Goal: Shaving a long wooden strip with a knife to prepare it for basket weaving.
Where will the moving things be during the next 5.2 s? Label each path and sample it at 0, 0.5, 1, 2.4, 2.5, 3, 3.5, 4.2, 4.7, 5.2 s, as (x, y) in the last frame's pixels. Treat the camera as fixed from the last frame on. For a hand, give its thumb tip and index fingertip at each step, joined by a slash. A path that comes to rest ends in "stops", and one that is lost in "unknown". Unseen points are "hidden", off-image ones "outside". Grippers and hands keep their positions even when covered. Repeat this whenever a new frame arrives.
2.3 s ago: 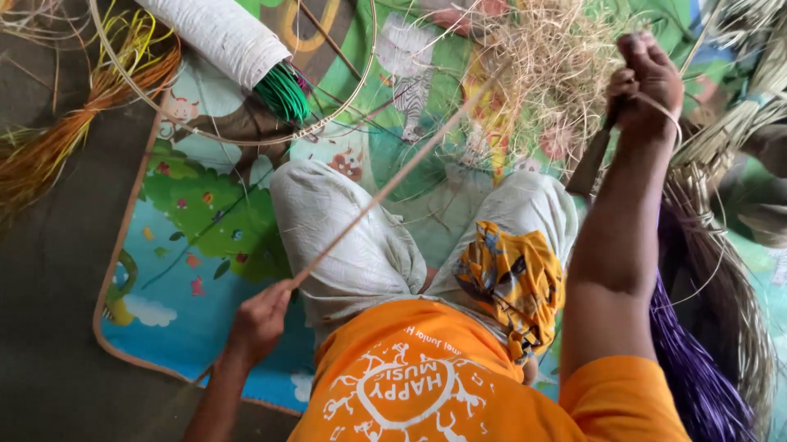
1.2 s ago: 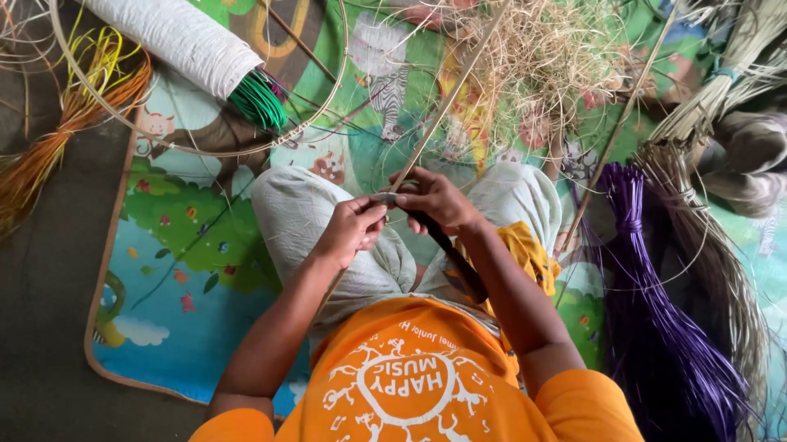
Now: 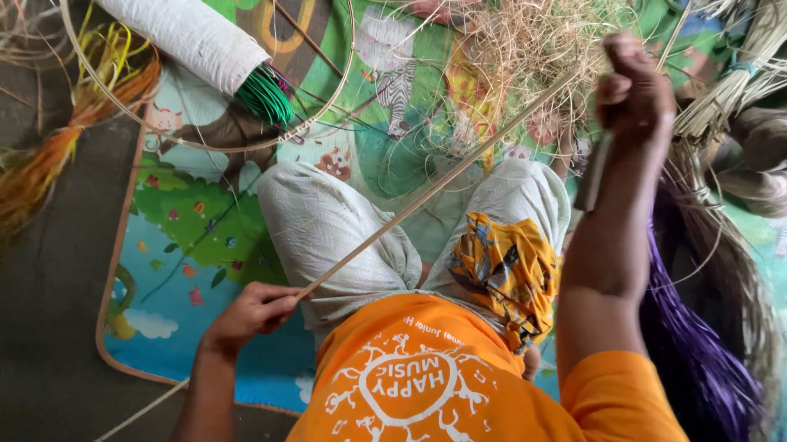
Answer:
long wooden strip: (387, 227) (403, 173) (404, 199) (368, 183) (370, 185) (374, 209) (367, 201) (353, 247) (317, 234) (396, 198)
dark knife with wooden handle: (599, 157) (446, 224) (486, 200) (439, 214) (432, 219) (489, 179) (434, 221) (527, 158) (568, 150) (443, 247)
left hand: (300, 296)/(316, 289) (398, 183)/(403, 178) (389, 219)/(396, 208) (373, 185)/(371, 185) (380, 178)/(376, 180) (375, 214)/(373, 211) (388, 181)/(387, 185) (347, 257)/(349, 250) (298, 267)/(304, 258) (386, 221)/(389, 221)
right hand: (602, 48)/(594, 45) (414, 174)/(413, 160) (464, 131)/(469, 126) (408, 155)/(404, 141) (396, 167)/(393, 153) (474, 109)/(478, 110) (401, 167)/(403, 154) (526, 88)/(522, 93) (587, 65)/(580, 59) (399, 207)/(390, 186)

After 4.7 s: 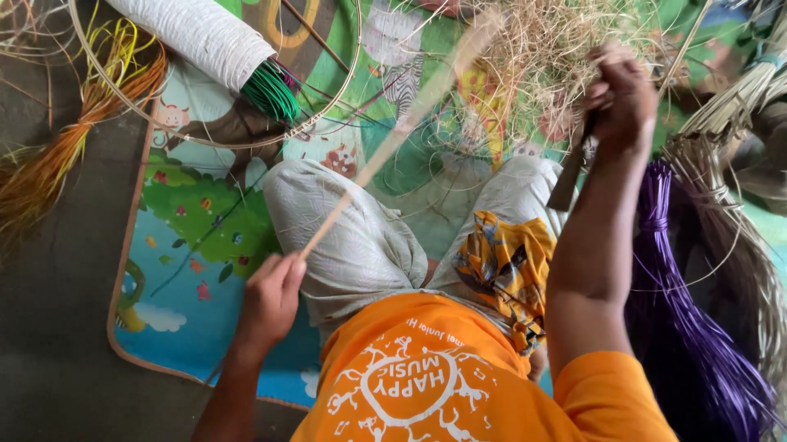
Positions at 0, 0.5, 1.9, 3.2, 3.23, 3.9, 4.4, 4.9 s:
long wooden strip: (322, 231) (402, 195) (419, 211) (412, 191) (409, 193) (376, 208) (346, 260) (397, 193)
dark knife with wooden handle: (580, 147) (450, 246) (508, 186) (488, 193) (487, 194) (460, 212) (544, 154) (469, 225)
left hand: (303, 264)/(310, 255) (392, 219)/(395, 218) (373, 275)/(382, 270) (353, 260)/(368, 270) (358, 253)/(368, 271) (376, 213)/(378, 210) (341, 271)/(344, 261) (365, 224)/(378, 224)
right hand: (603, 58)/(596, 52) (405, 205)/(397, 183) (501, 112)/(498, 101) (463, 116)/(459, 111) (461, 117)/(458, 112) (427, 150)/(426, 143) (544, 79)/(542, 81) (437, 167)/(435, 146)

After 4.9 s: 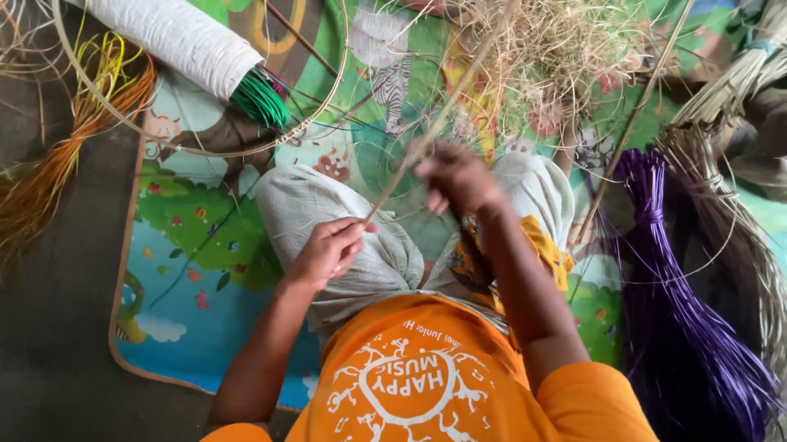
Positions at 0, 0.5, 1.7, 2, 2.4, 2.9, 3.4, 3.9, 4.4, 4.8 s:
long wooden strip: (387, 194) (382, 213) (378, 187) (382, 207) (335, 260) (339, 227) (329, 260) (349, 219) (367, 180) (382, 149)
dark knife with wooden handle: (461, 223) (472, 208) (439, 228) (467, 201) (543, 153) (435, 226) (522, 164) (504, 197) (477, 192) (441, 193)
left hand: (357, 226)/(370, 226) (351, 248)/(364, 248) (380, 192)/(385, 194) (380, 213)/(388, 213) (339, 264)/(350, 255) (370, 191)/(374, 188) (346, 254)/(352, 247) unknown
right hand: (427, 166)/(424, 146) (430, 155)/(426, 141) (401, 178)/(401, 173) (435, 139)/(437, 141) (534, 67)/(537, 69) (392, 173)/(392, 162) (505, 96)/(508, 97) (460, 144)/(463, 138) (447, 139)/(445, 136) (422, 135)/(421, 116)

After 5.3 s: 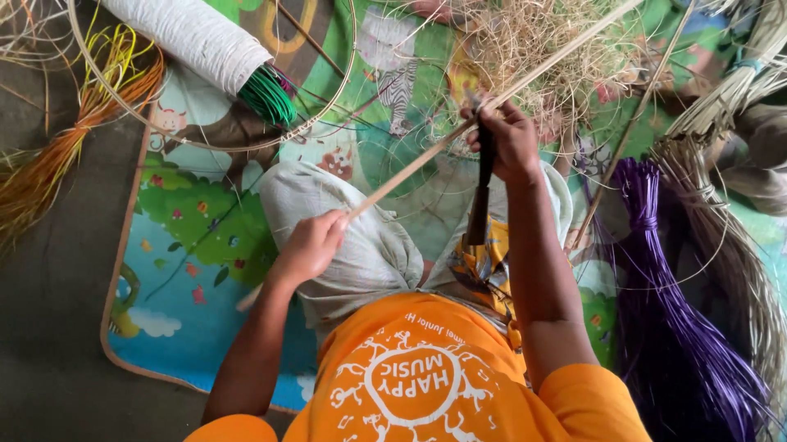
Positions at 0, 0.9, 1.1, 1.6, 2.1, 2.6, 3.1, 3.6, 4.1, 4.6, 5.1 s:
long wooden strip: (437, 147) (420, 162) (421, 164) (402, 194) (421, 152) (412, 171) (397, 194) (382, 192) (380, 196) (371, 217) (295, 213)
dark knife with wooden handle: (483, 174) (470, 198) (487, 179) (534, 148) (439, 233) (464, 212) (519, 156) (512, 154) (463, 205) (536, 149) (577, 143)
left hand: (346, 223)/(352, 222) (374, 227)/(386, 227) (353, 257)/(365, 252) (287, 305)/(299, 305) (370, 208)/(374, 213) (358, 239)/(362, 230) (294, 302)/(298, 288) (300, 266)/(312, 259) (387, 192)/(389, 193) (313, 276)/(317, 264) (269, 251)/(287, 245)
right hand: (478, 112)/(481, 103) (449, 141)/(457, 138) (469, 125)/(473, 117) (528, 86)/(528, 79) (405, 178)/(408, 172) (435, 148)/(436, 143) (507, 92)/(502, 89) (496, 90)/(501, 90) (431, 147)/(433, 144) (531, 85)/(531, 86) (594, 69)/(588, 66)

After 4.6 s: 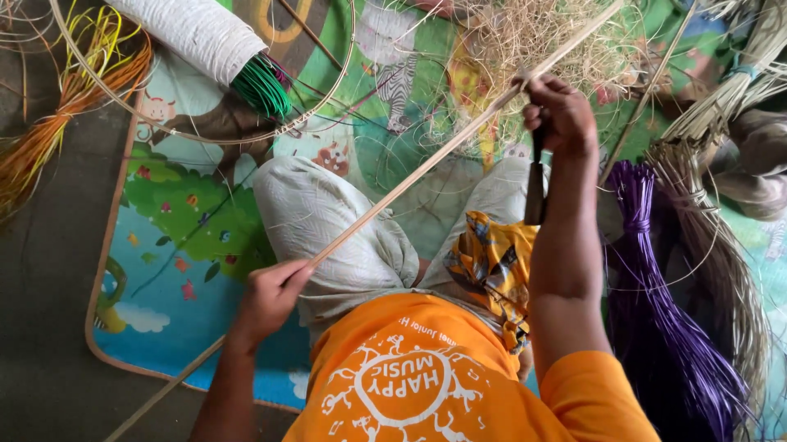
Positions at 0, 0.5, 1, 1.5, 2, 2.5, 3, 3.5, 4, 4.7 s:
long wooden strip: (369, 215) (290, 210) (413, 171) (430, 162) (420, 163) (416, 175) (402, 191) (401, 199) (383, 214) (309, 239)
dark knife with wooden handle: (536, 150) (578, 145) (472, 186) (446, 244) (454, 225) (486, 193) (475, 207) (488, 202) (492, 186) (566, 165)
left hand: (309, 274)/(313, 262) (264, 248)/(281, 242) (365, 209)/(373, 236) (393, 206)/(393, 209) (372, 223)/(377, 227) (337, 270)/(341, 274) (373, 221)/(379, 217) (376, 225)/(385, 218) (334, 268)/(345, 261) (281, 267)/(288, 272)
right hand: (534, 84)/(535, 86) (599, 70)/(593, 68) (456, 118)/(454, 112) (408, 197)/(407, 174) (417, 177)/(416, 158) (460, 128)/(456, 111) (447, 149)/(451, 126) (459, 146)/(458, 122) (468, 123)/(467, 108) (577, 74)/(569, 71)

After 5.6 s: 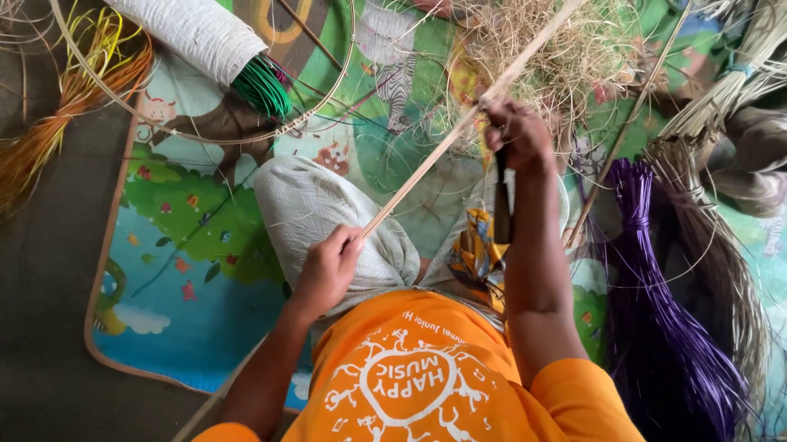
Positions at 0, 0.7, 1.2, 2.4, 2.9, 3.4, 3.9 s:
long wooden strip: (387, 209) (320, 209) (319, 202) (360, 183) (363, 179) (364, 181) (370, 181)
dark knife with wooden handle: (500, 172) (606, 131) (572, 105) (460, 227) (455, 222) stops
left hand: (358, 242)/(363, 241) (237, 295)/(247, 288) (315, 216)/(317, 215) (360, 197)/(354, 195) (360, 193)/(352, 192) (356, 185)/(350, 177) (365, 206)/(355, 194)
right hand: (487, 101)/(492, 105) (627, 52)/(623, 49) (544, 89)/(542, 79) (457, 172)/(456, 172) (455, 170)/(446, 175) (453, 170)/(447, 177) (459, 170)/(456, 173)

